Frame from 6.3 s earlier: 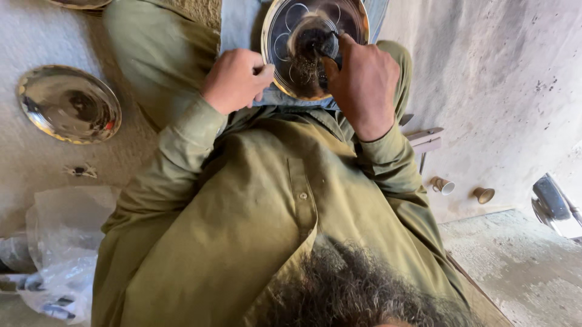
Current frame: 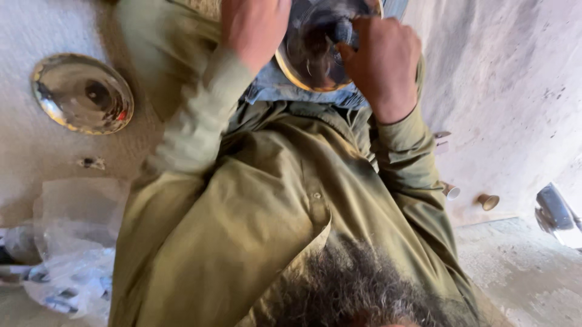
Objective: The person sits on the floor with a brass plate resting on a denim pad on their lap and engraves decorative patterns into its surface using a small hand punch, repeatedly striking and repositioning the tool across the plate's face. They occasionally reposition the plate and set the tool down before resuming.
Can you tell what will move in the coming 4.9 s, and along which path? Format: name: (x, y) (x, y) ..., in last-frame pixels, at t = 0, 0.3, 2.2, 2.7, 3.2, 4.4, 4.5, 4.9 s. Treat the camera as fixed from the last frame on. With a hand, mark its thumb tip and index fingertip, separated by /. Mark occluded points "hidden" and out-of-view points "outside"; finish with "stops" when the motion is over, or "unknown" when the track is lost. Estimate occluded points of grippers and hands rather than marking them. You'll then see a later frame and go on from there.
round brass plate with engraved circles: (326, 35) (327, 33) outside outside (231, 15) (313, 14) (324, 14) (332, 18)
dark metal divider compass: (342, 33) (342, 32) (412, 63) (418, 58) (418, 58) (420, 60) (422, 73) (234, 78)
left hand: (281, 6)/(270, 16) (291, 3)/(277, 9) outside unknown
right hand: (341, 49)/(354, 25) (339, 46)/(354, 26) (406, 58)/(423, 49) (414, 51)/(431, 44) (414, 51)/(431, 44) (416, 58)/(431, 48) (436, 64)/(437, 50) (335, 79)/(357, 51)

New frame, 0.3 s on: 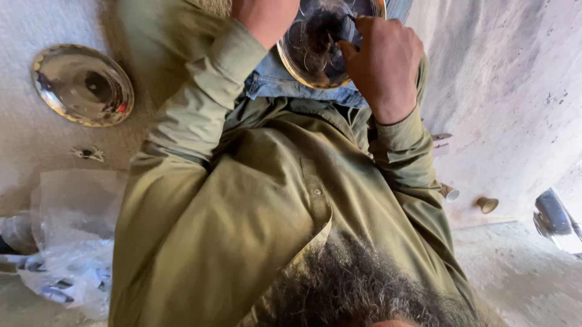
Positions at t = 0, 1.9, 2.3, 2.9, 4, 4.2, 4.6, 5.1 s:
round brass plate with engraved circles: (329, 33) outside outside (234, 12) (316, 13) (327, 13) (335, 18) outside
dark metal divider compass: (344, 31) (414, 64) (419, 60) (420, 59) (421, 62) (423, 75) (235, 75) (71, 148)
left hand: (294, 1)/(279, 6) outside unknown
right hand: (340, 45)/(357, 26) (407, 60)/(425, 51) (416, 52)/(433, 46) (416, 52)/(433, 46) (417, 60)/(433, 50) (438, 66)/(439, 52) (335, 78)/(358, 50) (317, 68)/(333, 47)

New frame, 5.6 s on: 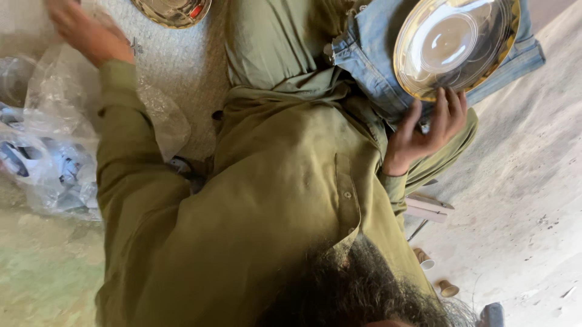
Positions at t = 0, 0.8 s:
round brass plate with engraved circles: (455, 44) (386, 81)
dark metal divider compass: (113, 15) outside
left hand: (101, 0)/outside (231, 75)/(230, 47)
right hand: (419, 96)/(442, 87) (451, 194)/(459, 194)

